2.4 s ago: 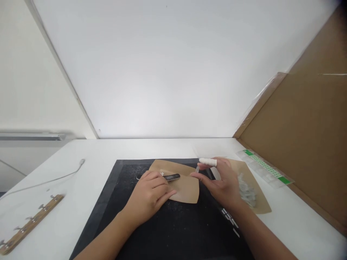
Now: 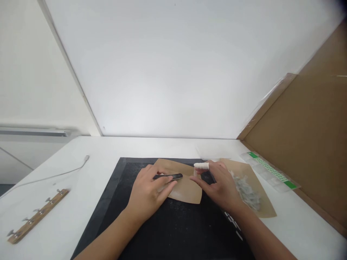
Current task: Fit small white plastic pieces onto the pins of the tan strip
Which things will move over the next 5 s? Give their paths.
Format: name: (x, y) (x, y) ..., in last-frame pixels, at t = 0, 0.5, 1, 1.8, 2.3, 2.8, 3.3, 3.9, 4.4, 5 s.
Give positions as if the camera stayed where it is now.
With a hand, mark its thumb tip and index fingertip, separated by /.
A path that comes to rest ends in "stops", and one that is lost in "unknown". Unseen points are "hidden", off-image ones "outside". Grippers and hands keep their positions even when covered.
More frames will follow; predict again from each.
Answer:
tan wooden strip with metal pins: (39, 215) (39, 215) (39, 215) (32, 220) (71, 205) (180, 225) (181, 202) (176, 201) stops
translucent white plastic nail tip: (195, 173) (193, 174) (192, 179) (189, 185) (191, 184) (195, 180) (191, 190) (187, 193) stops
small white adhesive putty square: hidden (163, 173) hidden hidden hidden hidden hidden hidden (167, 203) (165, 204)
left hand: (172, 181)/(172, 180) (164, 178)/(172, 187) (135, 167)/(142, 171) (48, 211)/(39, 209) (78, 202)/(74, 195) (179, 228)/(180, 217) (178, 211)/(178, 198) (166, 212)/(170, 199) (167, 204)/(171, 206) (167, 205)/(165, 206)
right hand: (192, 176)/(198, 172) (192, 176)/(197, 173) (191, 180)/(194, 178) (189, 186)/(193, 184) (192, 186)/(193, 182) (195, 182)/(198, 178) (191, 192)/(192, 187) (187, 195)/(190, 191) stops

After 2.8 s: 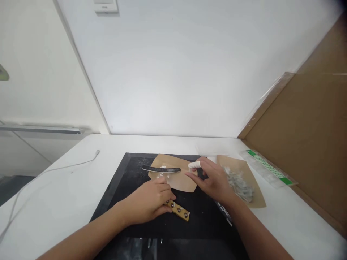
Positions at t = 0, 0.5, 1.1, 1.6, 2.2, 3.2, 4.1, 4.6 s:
tan wooden strip with metal pins: (174, 207) (177, 191) (174, 191) stops
translucent white plastic nail tip: (190, 171) (185, 179) (182, 182) (183, 183) (183, 182) (164, 194) (161, 192) hidden
left hand: (174, 210)/(176, 202) (174, 198)/(175, 188) (164, 197)/(168, 187) (165, 191)/(168, 192) (165, 192)/(163, 193) stops
right hand: (189, 172)/(193, 170) (185, 181)/(187, 177) (182, 184)/(185, 181) (182, 185)/(186, 181) (182, 184)/(187, 180) (162, 198)/(167, 192) stops

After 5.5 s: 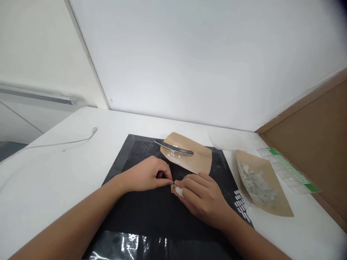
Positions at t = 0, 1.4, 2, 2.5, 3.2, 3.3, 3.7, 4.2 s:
left hand: (170, 182)/(172, 184) (170, 195)/(175, 183) (174, 192)/(176, 181) stops
right hand: (179, 190)/(180, 195) (177, 193)/(183, 192) (178, 191)/(182, 189) (178, 193)/(185, 185) (178, 191)/(182, 184) (179, 191)/(184, 185) (181, 191)/(184, 187) (182, 192)/(183, 192)

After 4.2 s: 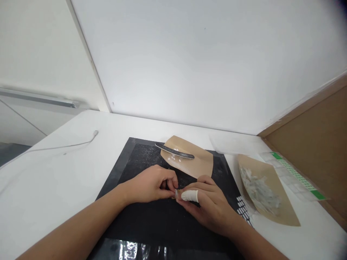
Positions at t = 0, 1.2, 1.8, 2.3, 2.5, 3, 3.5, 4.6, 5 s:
left hand: (173, 195)/(176, 191) (174, 196)/(178, 191) (176, 196)/(177, 195) (176, 196)/(179, 195) (175, 195)/(174, 197) (174, 195)/(169, 198) (171, 196)/(176, 198) (172, 202)/(173, 207) (175, 200)/(172, 207)
right hand: (182, 198)/(184, 198) (183, 200)/(183, 201) (182, 199)/(183, 201) (182, 199)/(184, 208) (181, 197)/(185, 207) (181, 198)/(185, 203) (181, 198)/(184, 204) (185, 196)/(188, 204) (184, 195)/(188, 203)

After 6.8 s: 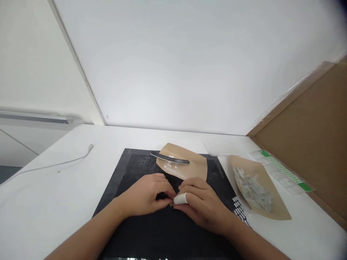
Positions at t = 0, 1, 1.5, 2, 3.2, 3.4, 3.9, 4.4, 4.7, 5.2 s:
left hand: (172, 200)/(175, 200) (174, 204)/(177, 192) (174, 204)/(174, 191) (172, 202)/(171, 193) (174, 203)/(174, 197) (175, 202)/(176, 202) (177, 200)/(174, 205) (175, 203)/(166, 209) (173, 204)/(164, 210) (177, 202)/(171, 208)
right hand: (178, 205)/(179, 203) (175, 217)/(179, 200) (176, 212)/(174, 193) (176, 208)/(177, 197) (179, 209)/(181, 205) (178, 207)/(180, 205) (178, 205)/(179, 197) (176, 204)/(181, 205) (177, 203)/(183, 209) (177, 204)/(185, 209)

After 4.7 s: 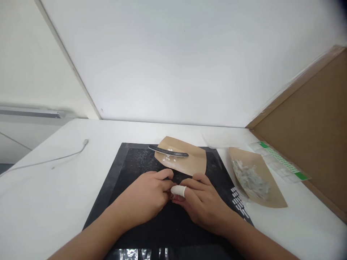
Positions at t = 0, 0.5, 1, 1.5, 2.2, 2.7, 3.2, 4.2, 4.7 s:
left hand: (172, 196)/(163, 202) (176, 195)/(170, 200) (173, 194)/(174, 194) (176, 194)/(171, 197) (173, 206)/(173, 195) (171, 181)/(173, 183) (170, 179)/(173, 178) (165, 171)/(176, 166) (172, 178)/(175, 177)
right hand: (177, 196)/(182, 201) (176, 197)/(184, 201) (178, 197)/(184, 199) (178, 198)/(181, 198) (180, 199)/(185, 196) (206, 168)/(202, 176) (203, 168)/(201, 171) (239, 149)/(250, 149) unknown

